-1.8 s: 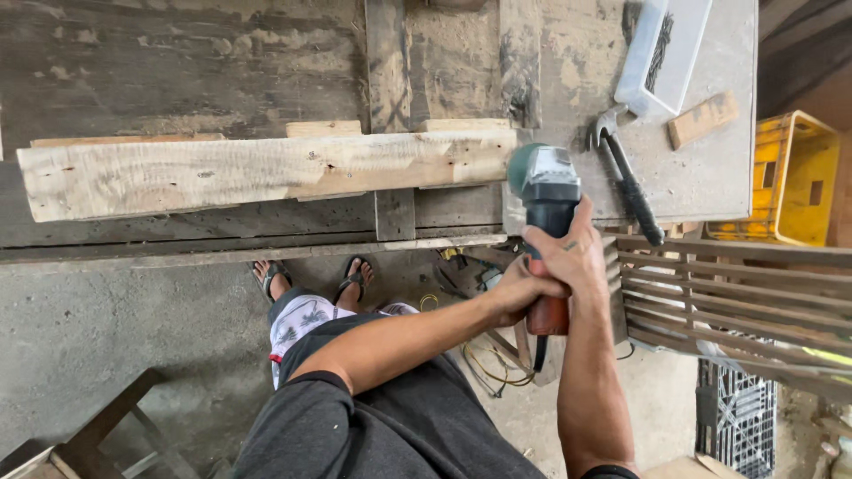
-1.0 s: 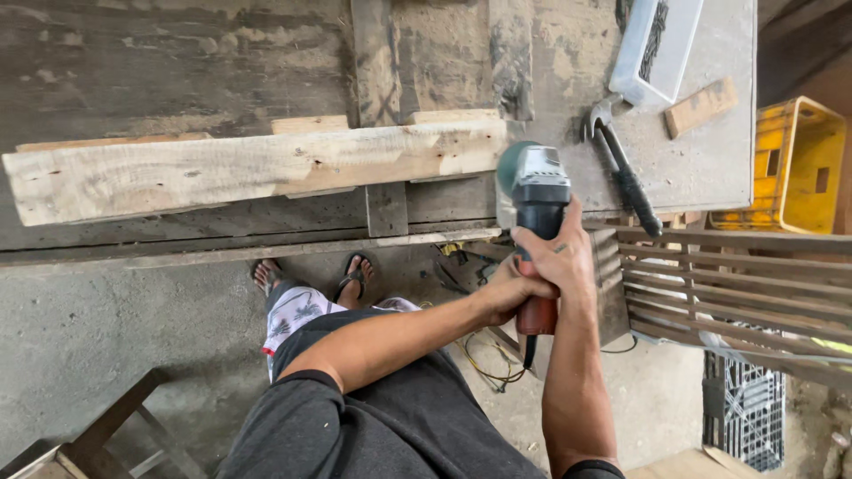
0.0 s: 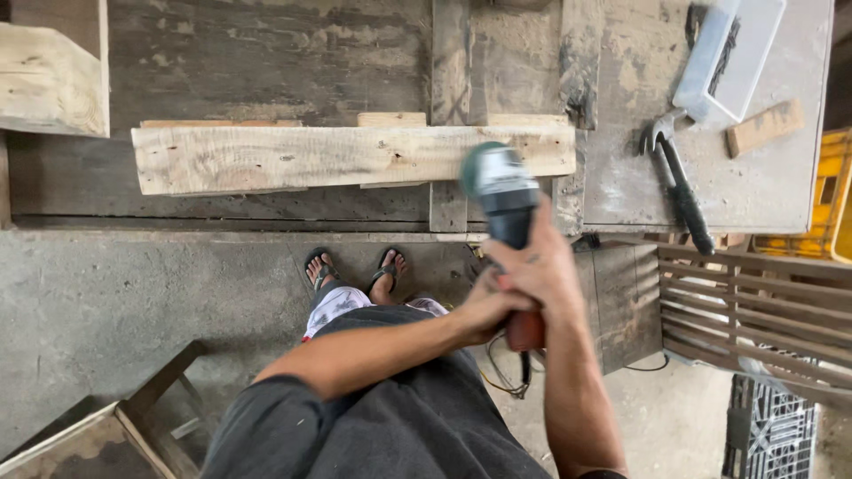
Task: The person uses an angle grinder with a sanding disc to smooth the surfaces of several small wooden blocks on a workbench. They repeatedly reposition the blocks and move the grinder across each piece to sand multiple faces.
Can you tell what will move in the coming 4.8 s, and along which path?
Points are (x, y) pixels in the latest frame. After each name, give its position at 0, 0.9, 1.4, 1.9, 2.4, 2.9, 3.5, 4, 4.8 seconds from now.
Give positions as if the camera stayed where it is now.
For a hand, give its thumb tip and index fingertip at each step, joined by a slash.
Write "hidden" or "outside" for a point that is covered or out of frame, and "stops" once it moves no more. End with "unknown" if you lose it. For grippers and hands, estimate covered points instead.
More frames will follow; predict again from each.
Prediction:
red and black angle grinder: (511, 237) (437, 226) (558, 210) (621, 224) (602, 277) (582, 311) (588, 351) (576, 365) (529, 321)
wooden plank with three attached blocks: (370, 154) (370, 154) (370, 154) (370, 154) (370, 154) (374, 147) (551, 214) (441, 141) (374, 122)
left hand: (533, 303)/(537, 279) (473, 292)/(475, 263) (578, 268)/(581, 251) (628, 279)/(632, 263) (553, 337)/(553, 300) (420, 174)/(439, 104) (513, 215)/(571, 207) (375, 147)/(408, 192) (232, 171)/(262, 90)
right hand: (489, 245)/(533, 196) (418, 245)/(456, 178) (540, 214)/(580, 184) (607, 220)/(649, 199) (579, 281)/(585, 266) (583, 309)/(578, 295) (592, 346)/(583, 327) (582, 366)/(574, 353) (523, 317)/(536, 304)

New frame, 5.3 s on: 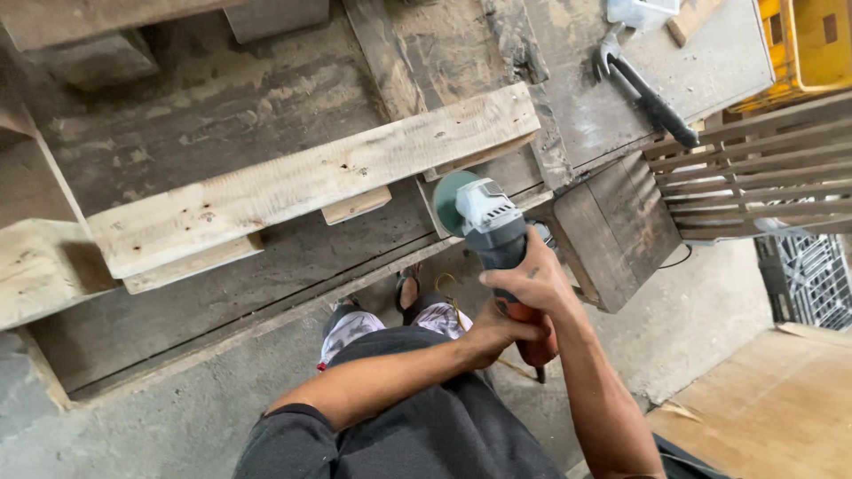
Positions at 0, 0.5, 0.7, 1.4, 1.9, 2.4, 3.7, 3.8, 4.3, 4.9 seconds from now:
red and black angle grinder: (507, 263) (510, 251) (554, 231) (493, 242) (577, 202) (513, 233) (470, 259) (451, 268) (508, 245) (366, 292)
left hand: (541, 338)/(540, 316) (553, 312)/(554, 288) (592, 287)/(591, 262) (547, 299)/(544, 282) (620, 251)/(616, 229) (562, 288)/(558, 258) (512, 324)/(512, 287) (497, 334)/(499, 297) (544, 311)/(551, 285) (431, 341)/(428, 307)
right hand: (486, 275)/(508, 236) (488, 261)/(520, 224) (531, 234)/(565, 202) (477, 254)/(504, 218) (555, 197)/(586, 171) (489, 239)/(518, 204) (444, 267)/(477, 229) (427, 279)/(457, 234) (477, 247)/(516, 215) (340, 319)/(365, 255)

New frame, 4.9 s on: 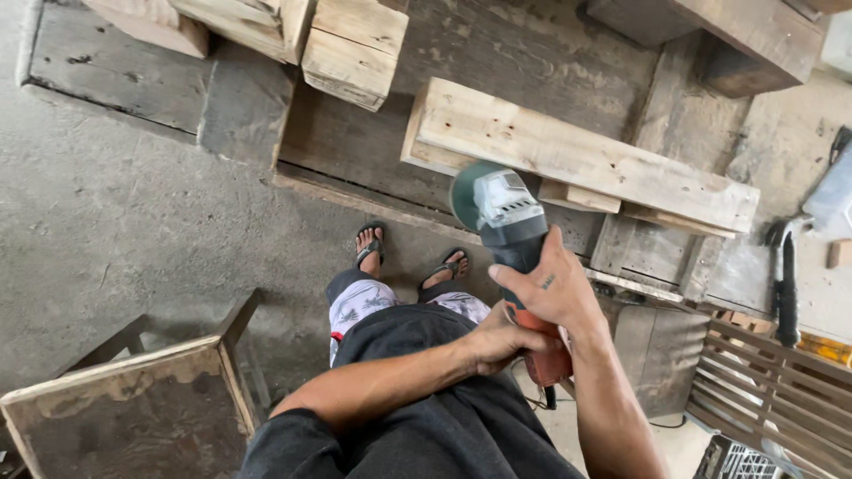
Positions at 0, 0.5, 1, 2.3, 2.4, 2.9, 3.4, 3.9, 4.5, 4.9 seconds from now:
red and black angle grinder: (520, 266) (509, 260) (484, 247) (448, 242) (472, 252) (552, 285) (626, 354) (672, 413) (689, 395) (685, 383)
wooden plank with three attached blocks: (586, 162) (586, 162) (586, 162) (586, 162) (586, 162) (586, 162) (586, 162) (564, 148) (568, 209) (556, 200)
left hand: (546, 342)/(556, 314) (543, 339)/(548, 324) (522, 318)/(529, 296) (483, 316)/(506, 277) (495, 326)/(519, 291) (548, 362)/(563, 337) (572, 396)/(584, 355) (562, 168)/(580, 85) (545, 219)/(562, 204) (517, 230)/(540, 202)
right hand: (496, 271)/(540, 238) (487, 268)/(524, 233) (460, 258)/(499, 215) (438, 256)/(481, 202) (456, 264)/(495, 223) (527, 291)/(582, 271) (620, 359)/(635, 338) (678, 413)/(681, 393) (690, 397)/(695, 379) (682, 382)/(689, 366)

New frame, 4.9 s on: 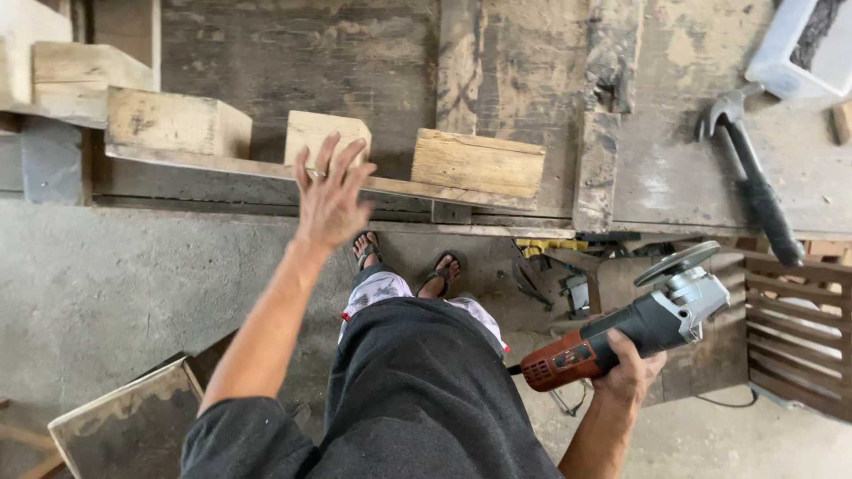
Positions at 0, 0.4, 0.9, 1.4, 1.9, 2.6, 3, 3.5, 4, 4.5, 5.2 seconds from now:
red and black angle grinder: (626, 335) (581, 279) (529, 283) (531, 294) (502, 287) (512, 292) (586, 324) (556, 296) (561, 301) (574, 296) (584, 308)
left hand: (374, 205)/(373, 170) (571, 369)/(572, 315) (526, 375)/(558, 343) (525, 387)/(558, 367) (488, 380)/(521, 344) (502, 379)/(532, 362) (566, 401)/(590, 376) (567, 380)/(592, 362) (555, 386)/(579, 361) (574, 372)/(589, 351) (601, 383)/(613, 362)
right hand: (616, 335)/(632, 313) (560, 279)/(591, 254) (489, 279)/(563, 248) (495, 286)/(571, 260) (467, 284)/(540, 258) (480, 284)/(552, 259) (561, 312)/(633, 295) (533, 297)/(601, 262) (526, 296)/(601, 269) (543, 282)/(611, 266) (556, 285)/(616, 267)

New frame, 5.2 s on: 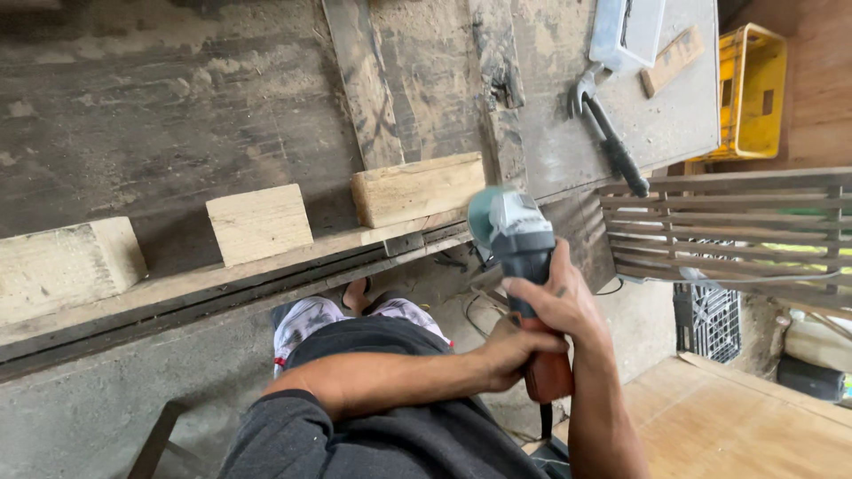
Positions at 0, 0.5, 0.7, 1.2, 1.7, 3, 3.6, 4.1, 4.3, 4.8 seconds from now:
red and black angle grinder: (531, 285) (532, 247) (527, 216) (520, 194) (507, 185) (465, 190) (497, 183) (460, 180) (468, 187) (451, 182)
left hand: (563, 340)/(562, 318) (558, 300)/(560, 277) (552, 273)/(556, 258) (541, 248)/(547, 226) (538, 240)/(545, 222) (505, 241)/(508, 217) (529, 233)/(530, 216) (500, 230)/(498, 212) (504, 236)/(503, 216) (492, 232)/(492, 209)
right hand: (508, 275)/(544, 242) (508, 242)/(548, 210) (506, 217)/(549, 185) (500, 199)/(541, 161) (489, 193)/(531, 146) (446, 201)/(480, 141) (470, 186)/(513, 146) (434, 189)/(475, 139) (441, 195)/(479, 146) (427, 192)/(464, 137)

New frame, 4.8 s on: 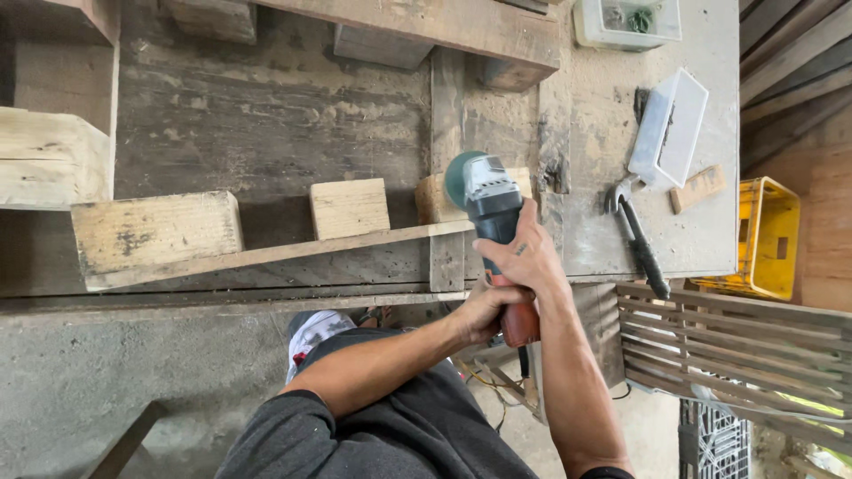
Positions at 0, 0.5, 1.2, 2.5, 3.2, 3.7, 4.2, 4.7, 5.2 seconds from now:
red and black angle grinder: (501, 242) (512, 240) (495, 253) (495, 255) (537, 254) (475, 272) (483, 278) (474, 289) (458, 294)
left hand: (529, 294)/(531, 274) (538, 290)/(539, 273) (527, 305)/(533, 281) (522, 309)/(528, 288) (557, 304)/(562, 290) (500, 329)/(506, 303) (506, 332)/(512, 313) (491, 350)/(498, 327) (482, 354)/(488, 333)
right hand: (480, 246)/(520, 208) (490, 243)/(528, 212) (481, 257)/(520, 220) (475, 263)/(516, 221) (520, 256)/(553, 237) (460, 280)/(497, 241) (463, 282)/(501, 255) (442, 284)/(495, 256) (431, 292)/(478, 262)

